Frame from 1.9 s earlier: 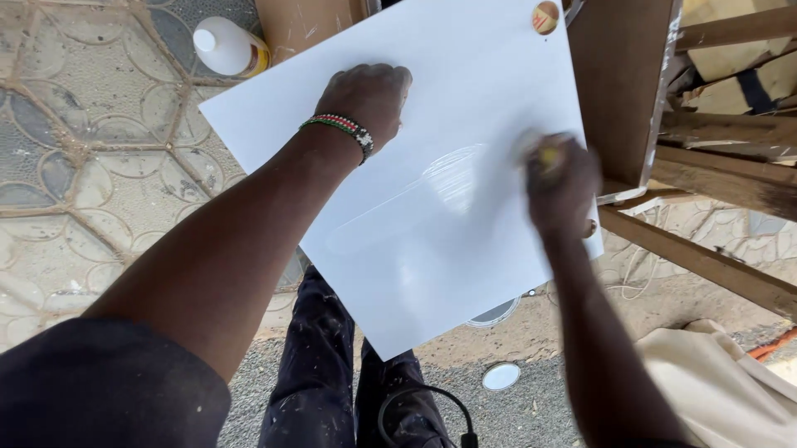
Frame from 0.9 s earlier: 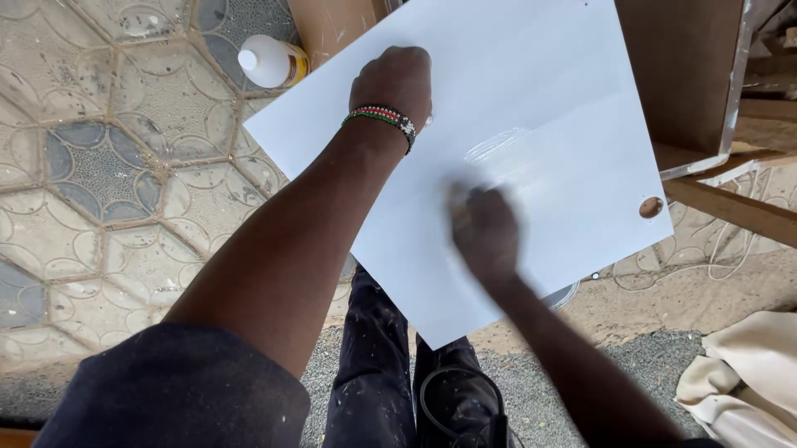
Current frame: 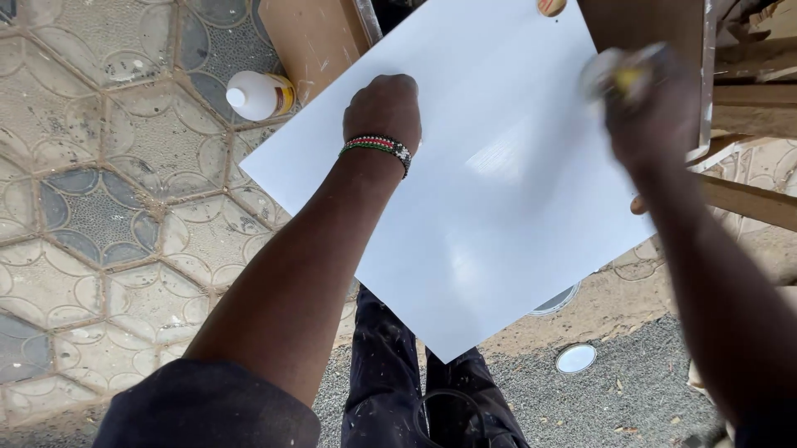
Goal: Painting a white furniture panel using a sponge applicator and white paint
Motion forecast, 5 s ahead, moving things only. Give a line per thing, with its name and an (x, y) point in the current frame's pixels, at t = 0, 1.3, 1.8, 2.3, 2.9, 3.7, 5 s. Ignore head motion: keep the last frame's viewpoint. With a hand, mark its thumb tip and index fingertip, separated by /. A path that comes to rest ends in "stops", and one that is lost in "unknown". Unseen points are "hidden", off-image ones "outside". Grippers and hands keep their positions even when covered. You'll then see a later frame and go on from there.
paint-soaked yellow sponge applicator: (613, 78) (640, 26) (517, 93) (573, 208) (624, 313) (529, 260) (517, 288)
left hand: (407, 121)/(400, 109) (424, 87)/(400, 92) (413, 93)/(407, 92) (413, 90)/(410, 88) (580, 70)/(615, 86) (515, 319)/(500, 290) (499, 296)/(495, 294)
right hand: (588, 94)/(600, 85) (605, 50)/(616, 36) (513, 98)/(512, 96) (300, 296)/(297, 272) (645, 314)/(632, 301) (524, 261)/(527, 259) (529, 271)/(516, 274)

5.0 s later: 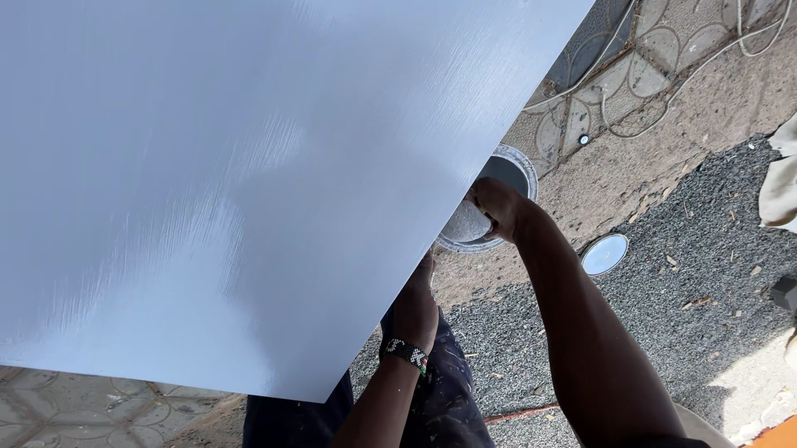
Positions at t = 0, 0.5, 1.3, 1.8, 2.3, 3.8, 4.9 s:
paint-soaked yellow sponge applicator: (466, 220) (481, 228) outside outside outside outside outside
left hand: (420, 252)/(426, 246) (440, 275)/(436, 251) outside outside outside outside unknown
right hand: (472, 191)/(460, 202) (482, 207)/(472, 215) outside outside outside outside outside

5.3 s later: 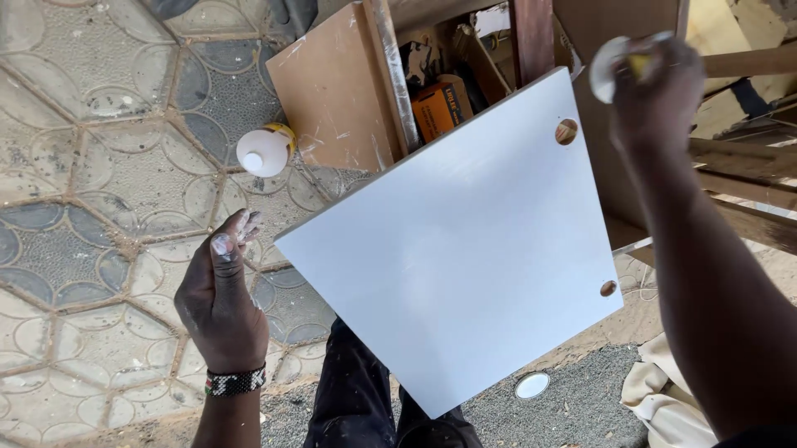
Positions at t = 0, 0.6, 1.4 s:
paint-soaked yellow sponge applicator: (620, 68) (350, 213) (217, 295)
left hand: (220, 241)/(238, 215) (142, 288)/(196, 237) (111, 349)/(170, 281)
right hand: (611, 67)/(624, 54) (357, 239)/(357, 227) (238, 311)/(234, 292)

